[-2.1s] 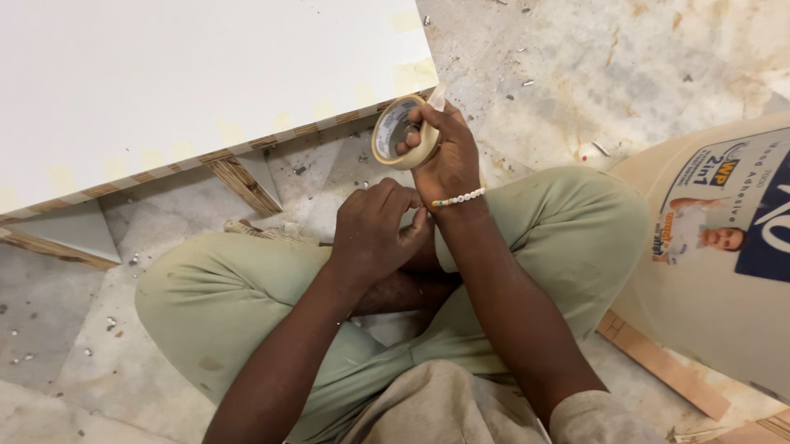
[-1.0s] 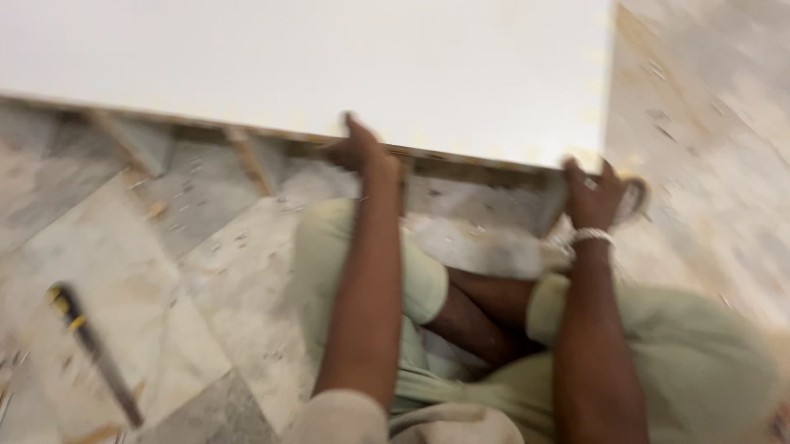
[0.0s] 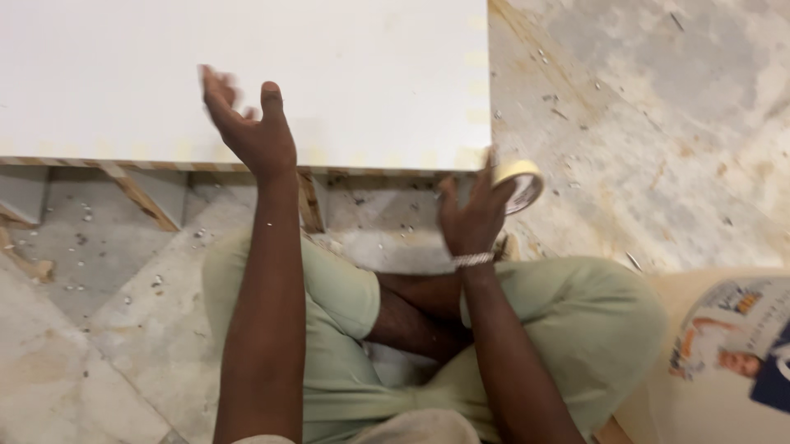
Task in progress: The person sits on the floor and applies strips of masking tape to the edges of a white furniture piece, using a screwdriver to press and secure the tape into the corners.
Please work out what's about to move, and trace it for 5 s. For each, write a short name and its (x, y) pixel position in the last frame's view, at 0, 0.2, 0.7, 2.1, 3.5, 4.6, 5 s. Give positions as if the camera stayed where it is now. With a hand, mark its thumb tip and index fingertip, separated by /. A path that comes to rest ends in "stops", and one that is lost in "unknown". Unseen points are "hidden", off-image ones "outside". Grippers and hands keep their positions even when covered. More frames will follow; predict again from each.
roll of masking tape: (518, 187) (434, 198) (434, 110) (392, 83) stops
left hand: (271, 82)/(204, 70) (277, 90)/(273, 79) (380, 88)/(375, 62) (337, 120)/(403, 96) (335, 133)/(398, 93) (338, 126)/(408, 98) (379, 133)/(396, 100)
right hand: (447, 180)/(494, 153) (390, 218)/(396, 183) (424, 160)/(413, 114) (429, 123)/(426, 133) (423, 150)/(432, 139) (425, 159)/(421, 140) (434, 141)/(422, 115)

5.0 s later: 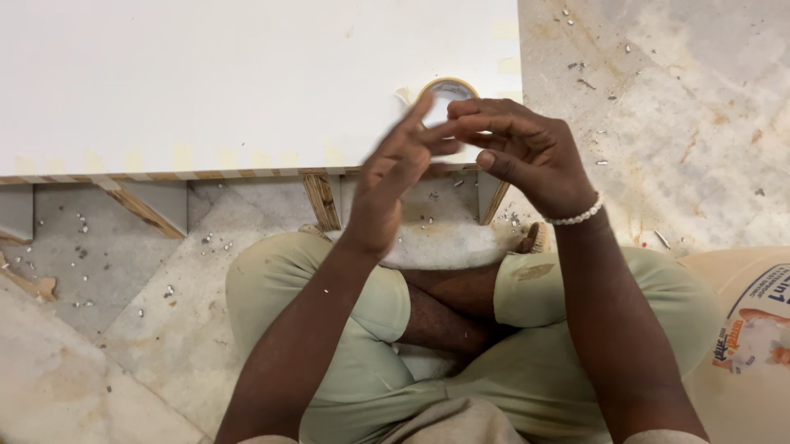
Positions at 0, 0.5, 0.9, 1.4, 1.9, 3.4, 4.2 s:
white laminated shelf unit: (257, 86) (257, 86) (257, 86) (257, 86) (257, 86) (223, 34) (237, 32)
left hand: (419, 157)/(427, 102) (429, 133)/(437, 151) (401, 121)/(423, 168) (404, 129)/(437, 156) (437, 146)/(420, 102) (308, 86)/(299, 117) (265, 83)/(267, 101)
right hand: (480, 156)/(464, 123) (414, 232)/(408, 133) (414, 250)/(403, 139) (404, 246)/(418, 125) (418, 220)/(425, 113) (494, 113)/(485, 117) (433, 8)/outside

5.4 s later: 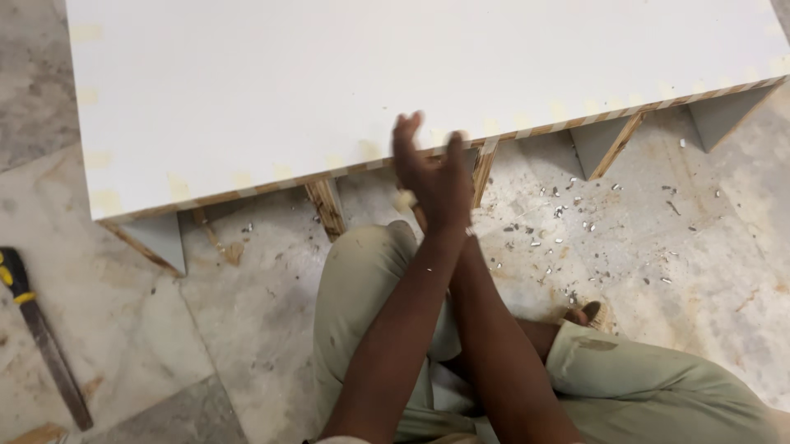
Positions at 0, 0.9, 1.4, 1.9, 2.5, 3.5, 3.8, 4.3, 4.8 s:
roll of masking tape: (406, 199) (524, 126) (429, 171) hidden hidden hidden (584, 193) (600, 261) (689, 293)
white laminated shelf unit: (413, 80) (472, 50) (455, 56) (453, 43) (446, 31) (468, 74) (503, 123) (504, 166) (549, 190)
left hand: (459, 140)/(418, 126) (496, 131)/(499, 130) (545, 136)/(546, 126) (409, 99)/(358, 85) (497, 101)/(446, 69) (555, 141)/(516, 110) (377, 54)/(334, 50) (374, 107)/(340, 109) (448, 138)/(434, 136)
right hand: (443, 166)/(427, 172) (547, 98)/(531, 105) (448, 165)/(462, 150) (388, 135)/(380, 137) (413, 114)/(400, 114) (561, 127)/(509, 97) (595, 158)/(586, 157) (568, 239)/(579, 229) (652, 239)/(644, 238)

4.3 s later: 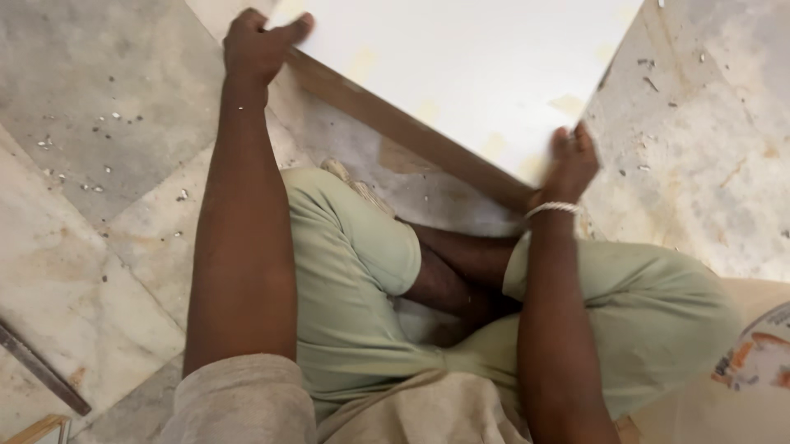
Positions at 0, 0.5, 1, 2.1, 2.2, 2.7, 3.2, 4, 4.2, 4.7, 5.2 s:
roll of masking tape: (580, 146) (685, 156) (772, 185) (600, 160) (544, 167) (505, 171) (505, 177) (489, 188) stops
white laminated shelf unit: (469, 62) (527, 80) (562, 103) (605, 118) (604, 122) (621, 125) stops
left hand: (311, 25)/(278, 37) (402, 44)/(391, 46) (437, 95)/(428, 96) (477, 105)/(462, 91) (474, 101)/(456, 84) (512, 166)/(505, 147) (520, 153)/(505, 152) (529, 123)/(523, 122) (531, 123)/(524, 121) (527, 133)/(509, 92) (541, 141)/(519, 99)
right hand: (559, 134)/(571, 121) (659, 115)/(651, 116) (721, 123)/(760, 117) (574, 158)/(603, 139) (523, 176)/(558, 152) (494, 193)/(531, 149) (496, 185)/(527, 151) (511, 161)/(516, 159) (513, 163)/(514, 162) (510, 160)/(508, 169) (512, 155)/(507, 164)

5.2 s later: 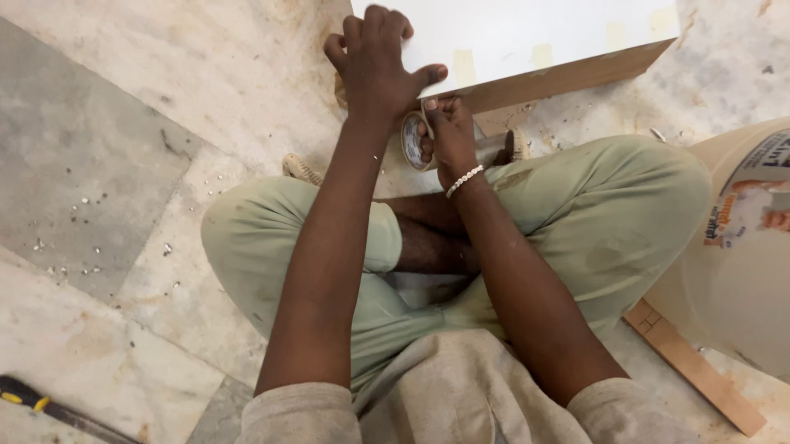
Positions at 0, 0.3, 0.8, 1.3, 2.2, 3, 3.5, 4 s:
roll of masking tape: (418, 139) (426, 148) (482, 145) (482, 125) (443, 121) (453, 124) (515, 116) (475, 94)
left hand: (446, 74)/(406, 41) (449, 97)/(438, 90) (464, 118)/(454, 100) (406, 88)/(401, 40) (476, 52)/(451, 23) (472, 64)/(466, 35) (439, 76)/(434, 46) (490, 83)/(480, 63)
right hand: (429, 98)/(430, 108) (436, 106)/(429, 109) (483, 132)/(483, 140) (480, 123)/(516, 77) (461, 84)/(456, 89) (458, 106)/(459, 113) (516, 105)/(556, 74) (472, 98)/(521, 58)

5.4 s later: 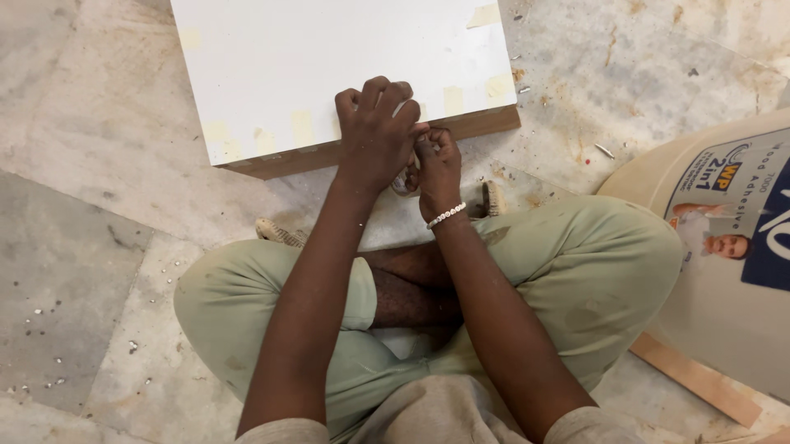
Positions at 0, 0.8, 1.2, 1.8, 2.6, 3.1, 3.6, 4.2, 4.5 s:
roll of masking tape: (409, 173) (477, 155) (493, 151) (489, 157) (479, 160) (479, 164) (476, 166) (453, 170) (452, 171)
white laminated shelf unit: (348, 74) (348, 74) (348, 74) (348, 74) (348, 74) (348, 74) (348, 74) (381, 110) (383, 106)
left hand: (427, 127)/(411, 117) (422, 136)/(422, 112) (476, 130)/(458, 93) (508, 99)/(493, 100) (520, 110)/(487, 97) (519, 123)/(493, 88) (500, 117)/(492, 74) (295, 109)/(249, 103) (313, 123)/(253, 89)
right hand: (419, 132)/(419, 138) (477, 147)/(499, 126) (495, 141)/(541, 109) (511, 128)/(522, 116) (498, 124)/(491, 131) (501, 125)/(496, 129) (478, 140)/(478, 145) (443, 153)/(460, 143) (442, 153)/(461, 141)

